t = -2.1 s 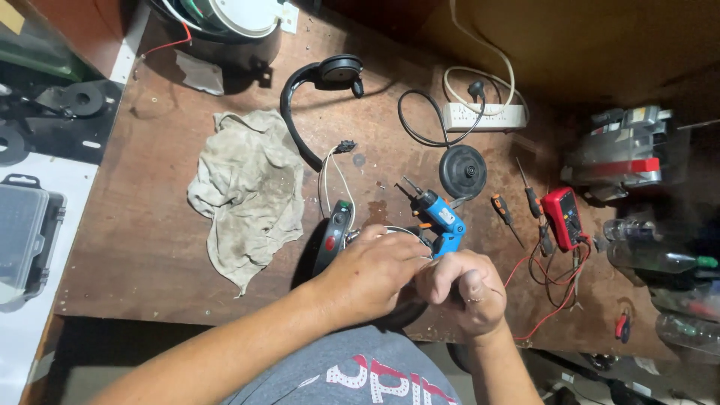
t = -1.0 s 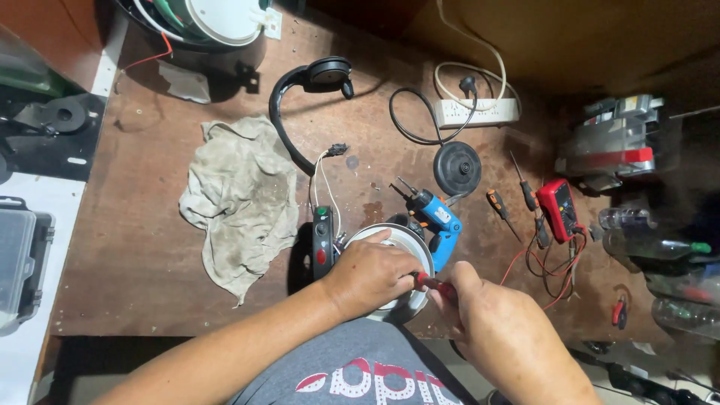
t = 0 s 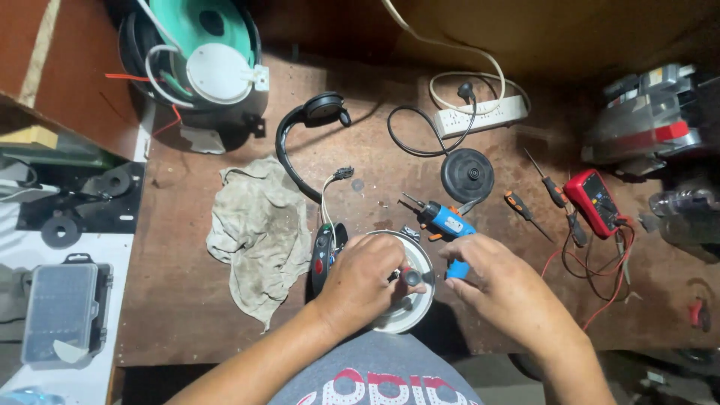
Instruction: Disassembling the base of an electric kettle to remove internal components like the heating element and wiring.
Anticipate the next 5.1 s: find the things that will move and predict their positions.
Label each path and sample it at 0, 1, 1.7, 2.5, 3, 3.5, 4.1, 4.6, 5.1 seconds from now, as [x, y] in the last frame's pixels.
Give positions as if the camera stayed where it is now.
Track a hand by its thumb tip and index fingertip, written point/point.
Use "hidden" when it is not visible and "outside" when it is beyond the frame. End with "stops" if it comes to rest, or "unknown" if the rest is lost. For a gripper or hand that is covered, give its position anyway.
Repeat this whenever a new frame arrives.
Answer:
stainless steel kettle body: [390, 281] [406, 282] [405, 286] [408, 292] [401, 287] [406, 286] [398, 285] [390, 285] [386, 280]
red precision screwdriver: [408, 276] [396, 276] [400, 294] [418, 297] [422, 285] [414, 271] [358, 273] [361, 312] [357, 308]
left hand: [414, 280]/[399, 272] [427, 287]/[407, 256] [424, 297]/[396, 288] [437, 297]/[417, 283] [433, 286]/[429, 271] [446, 278]/[416, 274] [383, 271]/[365, 265] [382, 306]/[365, 295] [379, 302]/[363, 294]
right hand: [444, 287]/[437, 259] [408, 276]/[401, 277] [413, 299]/[398, 284] [420, 286]/[399, 280] [415, 280]/[398, 281] [412, 285]/[405, 282] [412, 270]/[392, 258] [403, 286]/[388, 264] [398, 283]/[386, 259]

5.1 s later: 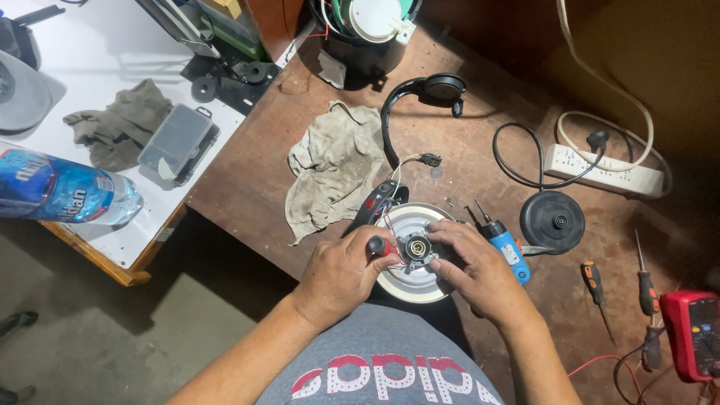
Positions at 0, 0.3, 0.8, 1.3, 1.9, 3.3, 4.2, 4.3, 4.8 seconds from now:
stainless steel kettle body: [416, 253] [418, 257] [420, 256] [422, 251] [423, 246] [420, 244] [421, 237] stops
red precision screwdriver: [380, 247] [400, 261] [377, 253] hidden hidden [422, 229] [414, 236] [411, 239] [412, 226]
round black kettle power connector: [417, 247] [417, 252] hidden hidden [407, 237] hidden hidden hidden hidden
left hand: [401, 254]/[391, 239] [409, 265]/[399, 255] [386, 266]/[389, 240] [392, 257]/[406, 219] [372, 252]/[408, 218] [404, 263]/[409, 221] [397, 267]/[404, 213] [399, 268]/[404, 213] [404, 266]/[404, 214]
right hand: [426, 262]/[427, 236] [425, 265]/[427, 237] [395, 255]/[375, 254] [385, 244]/[375, 265] [413, 255]/[443, 238] [450, 202]/[408, 221] [409, 242]/[400, 223] [395, 247]/[399, 221] [407, 227]/[404, 206]

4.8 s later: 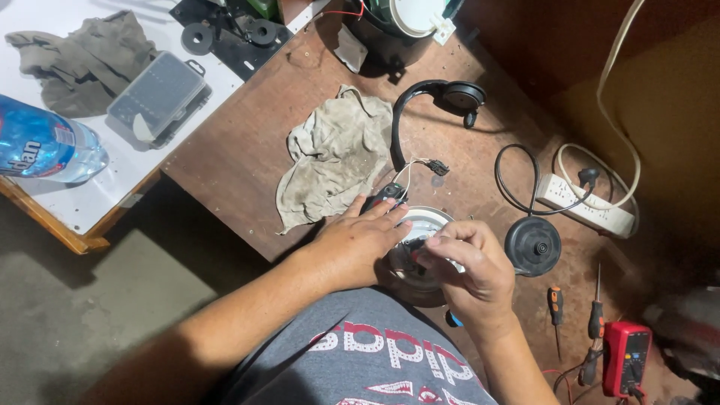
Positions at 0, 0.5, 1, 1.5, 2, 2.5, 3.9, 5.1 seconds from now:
red precision screwdriver: [432, 256] [429, 246] [423, 243] [391, 233] [393, 232] [390, 235] [400, 233] hidden
left hand: [403, 282]/[408, 226] [394, 281]/[406, 224] [421, 249]/[452, 236] [438, 253]/[415, 226] [459, 271]/[436, 226] [453, 273]/[449, 229] [435, 271]/[443, 238] [392, 197]/[397, 200]
right hand: [425, 254]/[429, 235] [412, 257]/[426, 232] [421, 256]/[411, 246] [411, 255]/[406, 256] [402, 259]/[400, 251] [402, 262]/[401, 257] [409, 264]/[398, 255] [445, 279]/[444, 274]

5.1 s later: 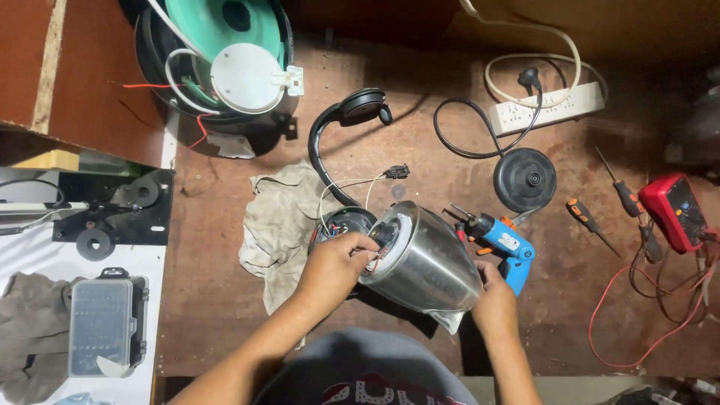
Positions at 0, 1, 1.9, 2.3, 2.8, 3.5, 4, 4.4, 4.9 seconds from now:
stainless steel kettle body: [425, 261] [435, 268] [428, 252] [434, 291] [573, 341] [601, 367] [594, 367] [582, 359] outside
round black kettle power connector: [382, 234] [369, 232] [345, 209] stops
left hand: [369, 252]/[375, 249] [380, 246]/[383, 229] [363, 238]/[358, 212] [374, 265]/[382, 257] [491, 365]/[495, 353] outside outside outside/[409, 398] unknown
right hand: [470, 276]/[466, 267] [501, 289]/[483, 271] [415, 289]/[443, 303] [440, 347]/[457, 339] outside/[629, 349] [660, 363]/[644, 328] outside/[566, 400] [573, 397]/[581, 399] outside

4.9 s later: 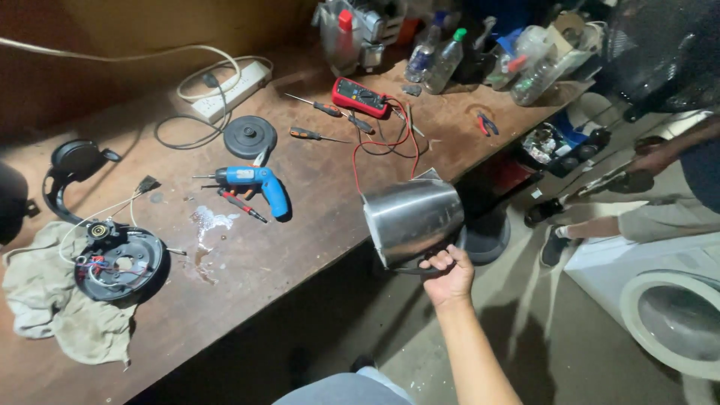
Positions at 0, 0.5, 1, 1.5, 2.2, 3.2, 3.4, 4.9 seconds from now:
stainless steel kettle body: [413, 223] [452, 261] [451, 326] [457, 309] [465, 293] [483, 301] [488, 302] [516, 317]
right hand: [449, 246]/[452, 258] [502, 289]/[495, 273] [508, 367]/[522, 362] [505, 326]/[509, 312] [499, 291]/[508, 309] [480, 332]/[463, 323] [476, 347]/[459, 339] [489, 382]/[474, 385]

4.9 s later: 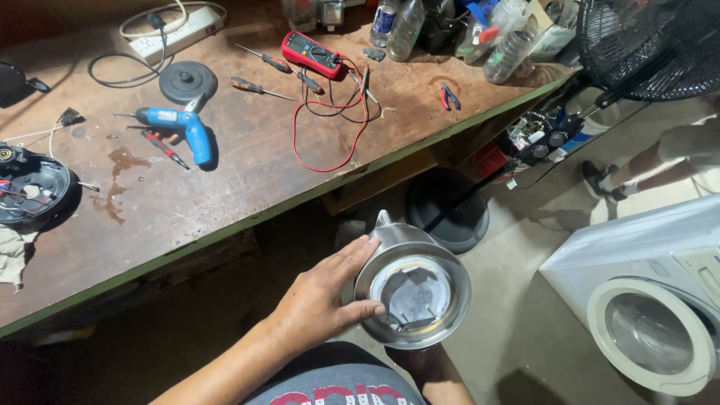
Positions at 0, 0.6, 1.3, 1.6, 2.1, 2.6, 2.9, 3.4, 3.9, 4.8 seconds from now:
stainless steel kettle body: [411, 288] [405, 276] [393, 268] [389, 269] [390, 268] [405, 264] [398, 250] [316, 179] [284, 161] [309, 169]
left hand: [382, 311]/[376, 241] [382, 283]/[368, 226] [365, 275]/[356, 227] [377, 288]/[355, 236] [369, 289]/[352, 241] [365, 286]/[360, 232] [347, 264]/[336, 218] [265, 265]/[266, 260] [229, 253]/[238, 252] [214, 240]/[229, 248]
right hand: [390, 355]/[375, 357] [401, 327]/[387, 335] [402, 315]/[394, 316] [413, 301]/[398, 308] [423, 285]/[402, 273] [445, 285]/[420, 272] [428, 293]/[417, 267] [332, 207]/[358, 186] [301, 186]/[326, 160] [305, 191]/[328, 166]

